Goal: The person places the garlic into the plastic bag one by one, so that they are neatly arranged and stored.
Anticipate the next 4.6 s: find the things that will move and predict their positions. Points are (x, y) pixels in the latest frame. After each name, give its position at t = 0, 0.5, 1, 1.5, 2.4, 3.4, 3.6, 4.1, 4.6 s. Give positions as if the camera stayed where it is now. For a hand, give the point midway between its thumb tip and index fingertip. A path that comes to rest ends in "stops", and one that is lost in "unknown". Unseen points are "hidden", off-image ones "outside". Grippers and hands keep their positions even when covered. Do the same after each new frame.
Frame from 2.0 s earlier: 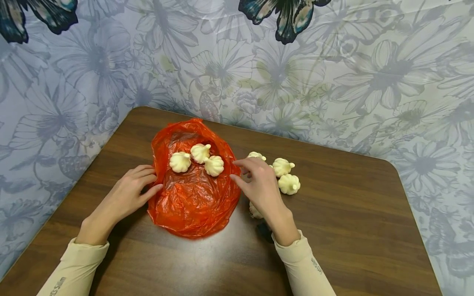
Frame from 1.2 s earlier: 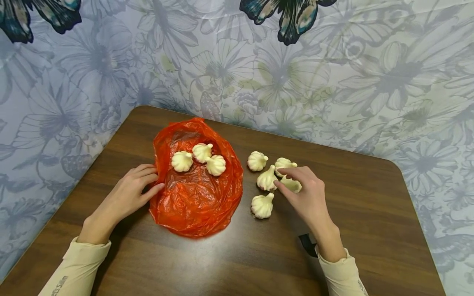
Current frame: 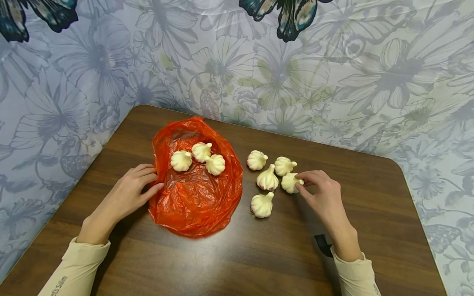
white garlic bulb: (290, 183) (293, 183) (296, 182) (296, 176) (270, 164) (213, 170) (205, 172) (197, 176) (197, 176)
right hand: (298, 183) (301, 179) (304, 175) (304, 170) (279, 156) (214, 162) (205, 164) (195, 169) (195, 169)

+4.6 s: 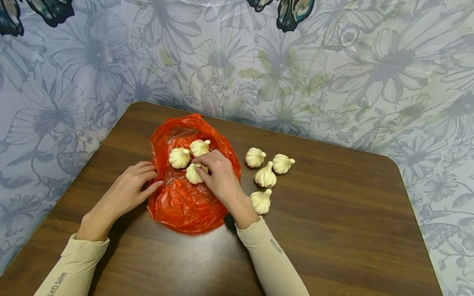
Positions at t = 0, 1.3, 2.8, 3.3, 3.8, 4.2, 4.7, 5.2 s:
white garlic bulb: (281, 164) (281, 164) (282, 164) (288, 160) (293, 158) (294, 154) (287, 152) (273, 152)
right hand: (192, 166) (209, 159) (289, 159) (297, 153) (303, 150) (305, 147) (298, 145) (283, 144)

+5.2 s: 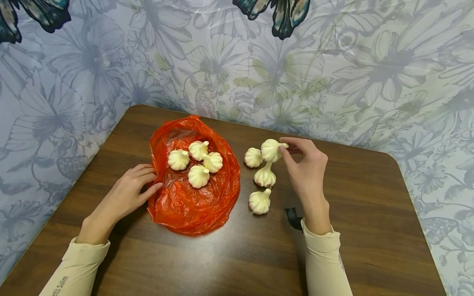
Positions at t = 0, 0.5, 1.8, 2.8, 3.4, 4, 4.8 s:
white garlic bulb: (272, 150) (241, 152) (177, 175) (176, 183) stops
right hand: (281, 143) (248, 144) (177, 167) (173, 174) (180, 171) (231, 166) (268, 176)

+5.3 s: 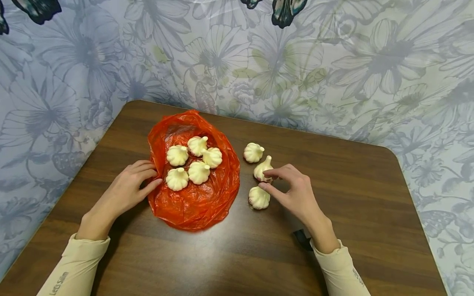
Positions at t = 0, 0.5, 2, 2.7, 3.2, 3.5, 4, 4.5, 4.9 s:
white garlic bulb: (258, 197) (259, 197) (259, 186) (225, 185) (190, 193) (181, 197) (181, 204) stops
right hand: (263, 182) (264, 187) (265, 178) (228, 177) (189, 185) (178, 189) (175, 197) (177, 194) (184, 188)

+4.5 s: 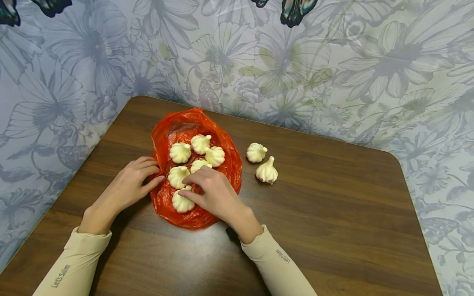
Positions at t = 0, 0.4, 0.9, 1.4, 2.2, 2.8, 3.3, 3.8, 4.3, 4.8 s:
white garlic bulb: (267, 171) (267, 171) (267, 171) (267, 171) (267, 171) (265, 172) (268, 169) (265, 169) (246, 173) (223, 180)
right hand: (180, 190) (187, 185) (204, 180) (243, 170) (276, 152) (269, 160) (273, 158) (269, 158) (248, 163) (222, 171)

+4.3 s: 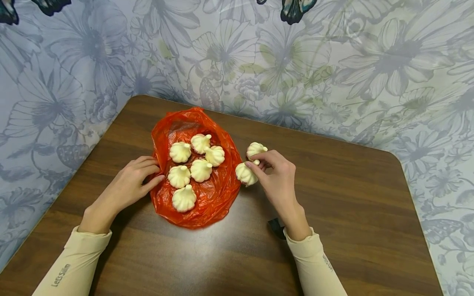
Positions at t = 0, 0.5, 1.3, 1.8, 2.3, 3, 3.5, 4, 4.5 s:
white garlic bulb: (247, 173) (223, 180) (205, 193) stops
right hand: (248, 163) (222, 170) (201, 184) (201, 182) (208, 175) (240, 155) (263, 146) stops

